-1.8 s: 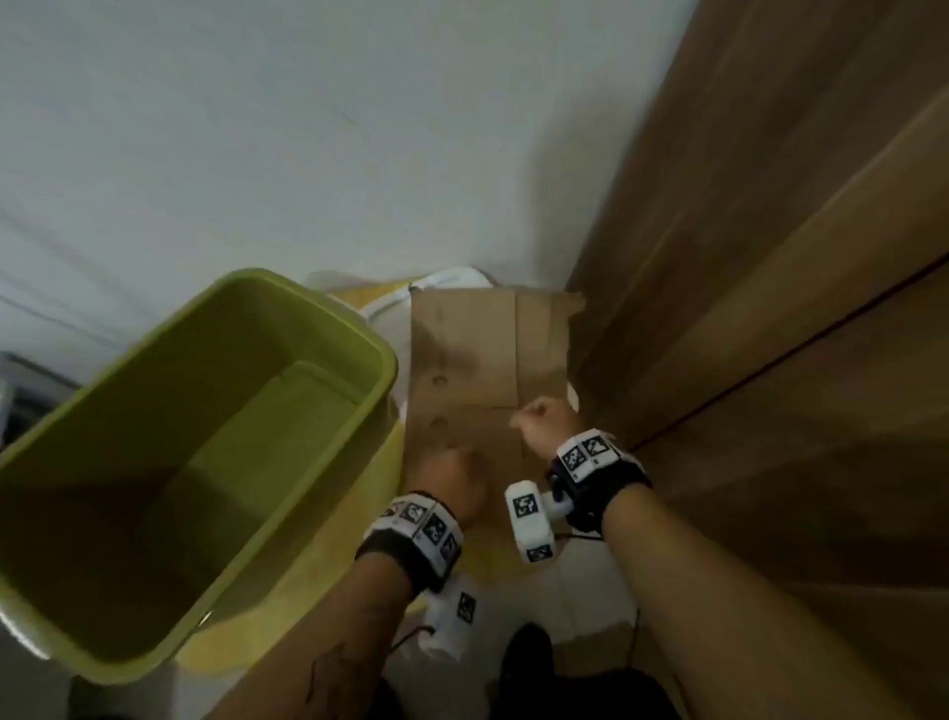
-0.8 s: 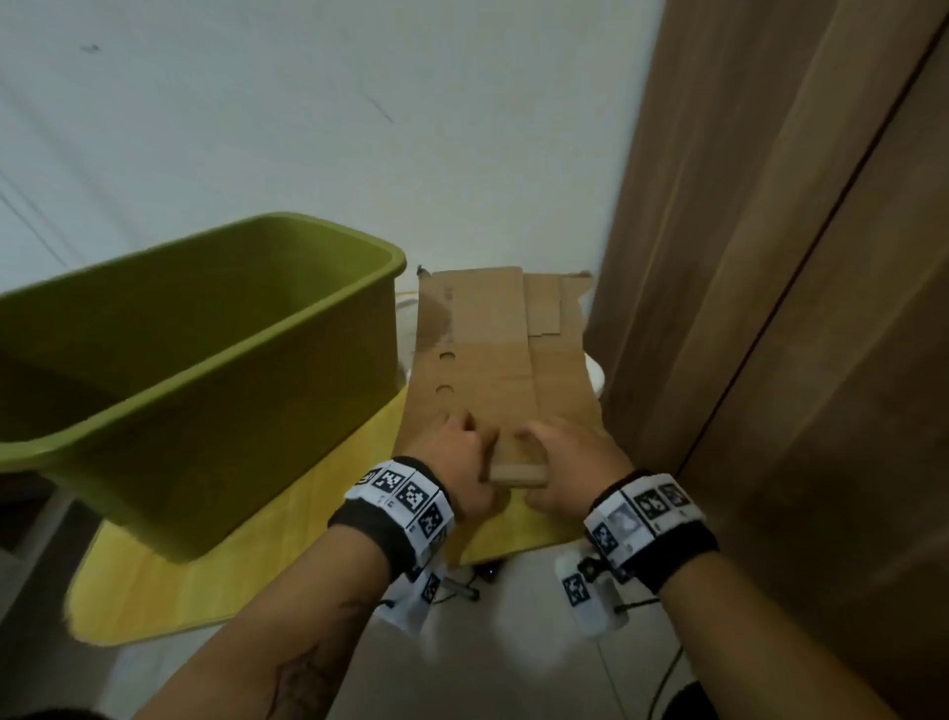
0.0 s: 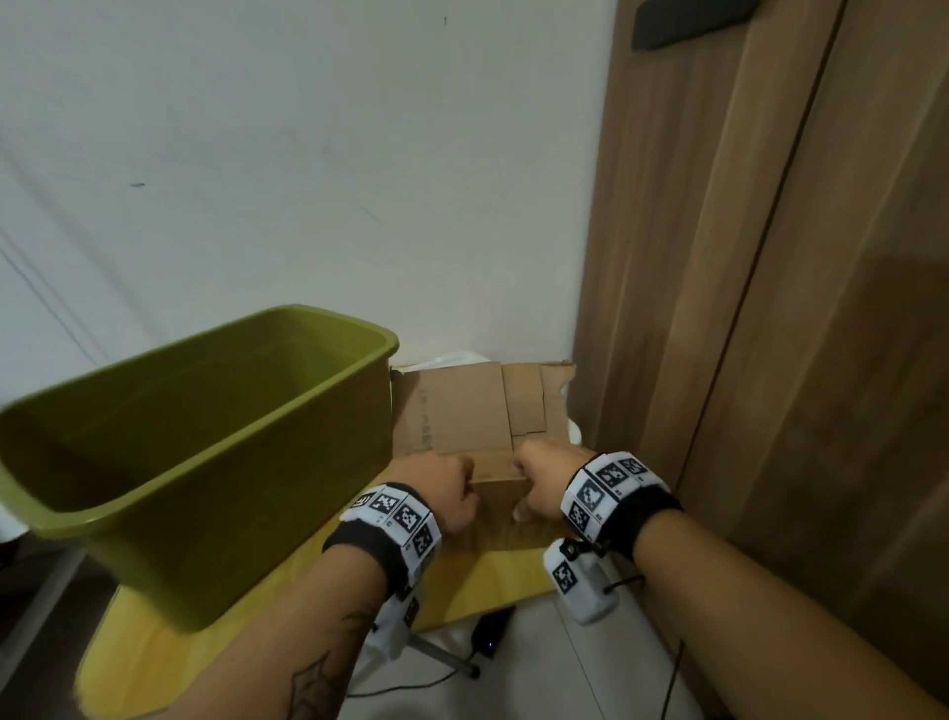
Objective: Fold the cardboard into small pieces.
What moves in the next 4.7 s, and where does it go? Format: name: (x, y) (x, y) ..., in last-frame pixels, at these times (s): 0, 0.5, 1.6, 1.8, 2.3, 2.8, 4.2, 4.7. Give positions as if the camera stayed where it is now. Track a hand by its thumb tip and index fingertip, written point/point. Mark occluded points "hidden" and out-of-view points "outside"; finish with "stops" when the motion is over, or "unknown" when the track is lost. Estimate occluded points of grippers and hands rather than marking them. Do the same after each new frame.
brown cardboard sheet: (483, 438) (479, 437) (482, 460) (484, 473) (482, 507) (470, 537) (480, 560) (474, 553)
left hand: (475, 495)/(464, 489) (472, 506)/(464, 448) (495, 523)/(467, 453) (498, 543)/(470, 467) (496, 588)/(464, 508) (503, 601)/(465, 564) (469, 582)/(441, 563) (466, 562)/(438, 537)
right hand: (512, 513)/(523, 490) (494, 507)/(519, 462) (504, 545)/(516, 466) (522, 584)/(520, 476) (529, 625)/(524, 531) (536, 642)/(533, 585) (521, 559)/(553, 540) (515, 531)/(538, 509)

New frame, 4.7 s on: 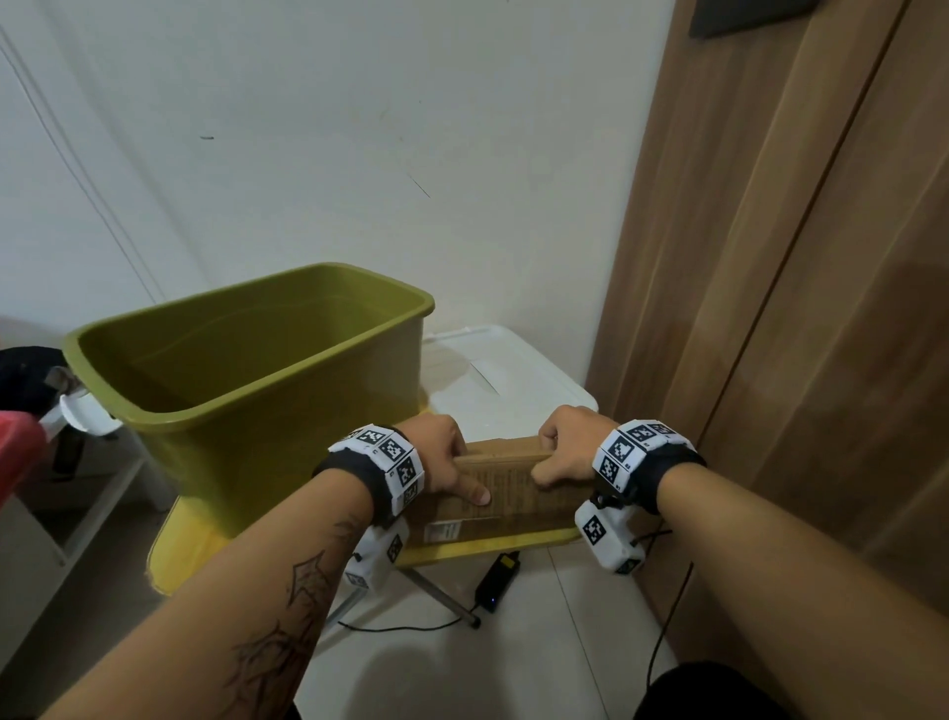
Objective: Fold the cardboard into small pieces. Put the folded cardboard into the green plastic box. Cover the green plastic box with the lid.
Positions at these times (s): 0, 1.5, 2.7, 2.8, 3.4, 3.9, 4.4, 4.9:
brown cardboard sheet: (498, 490) (479, 500) (417, 250) (374, 249) (277, 293) (304, 356) stops
green plastic box: (259, 389) (259, 389) (259, 389) (259, 389) (259, 389) (262, 381) (286, 366) (306, 367)
white plastic lid: (497, 386) (497, 386) (497, 386) (497, 386) (497, 386) (497, 386) (508, 376) (560, 298)
left hand: (490, 497)/(464, 477) (474, 484)/(442, 464) (396, 257)/(328, 248) (330, 236)/(274, 234) (205, 361)/(189, 307) (238, 380)/(219, 426) (371, 390)/(320, 432) (441, 382)/(399, 403)
right hand: (535, 477)/(557, 460) (490, 469)/(544, 419) (473, 275)/(534, 286) (403, 266)/(417, 290) (251, 303)/(284, 309) (470, 365)/(479, 372) (533, 432)/(553, 410) (589, 302)/(591, 313)

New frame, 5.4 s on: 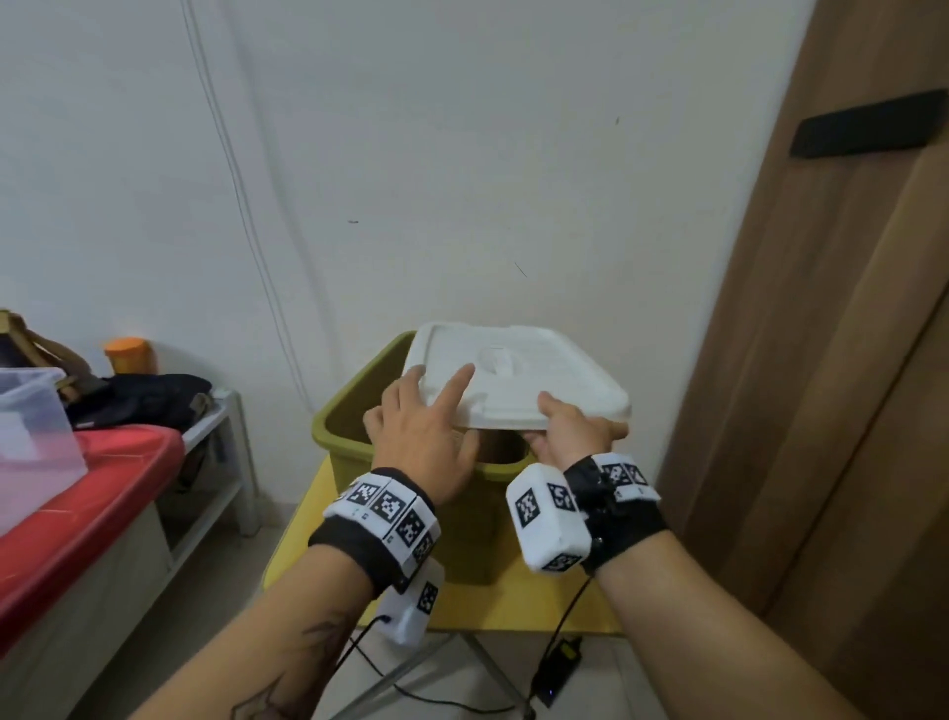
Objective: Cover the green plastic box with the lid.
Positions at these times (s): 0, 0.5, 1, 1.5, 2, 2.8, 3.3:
green plastic box: (430, 475) (430, 475) (430, 475) (469, 474) (485, 447) (505, 455) (504, 449)
white plastic lid: (507, 374) (434, 392) (443, 392) (474, 392) (484, 372) (507, 377) (505, 371)
left hand: (477, 428)/(467, 361) (380, 452)/(398, 429) (398, 440)/(377, 407) (370, 405)/(370, 461) (357, 382)/(346, 422) (380, 402)/(364, 402) (377, 384)/(360, 383)
right hand: (539, 402)/(587, 408) (524, 426)/(527, 424) (511, 432)/(536, 398) (573, 377)/(604, 389) (576, 393)/(603, 380) (610, 422)/(614, 406) (613, 415)/(615, 393)

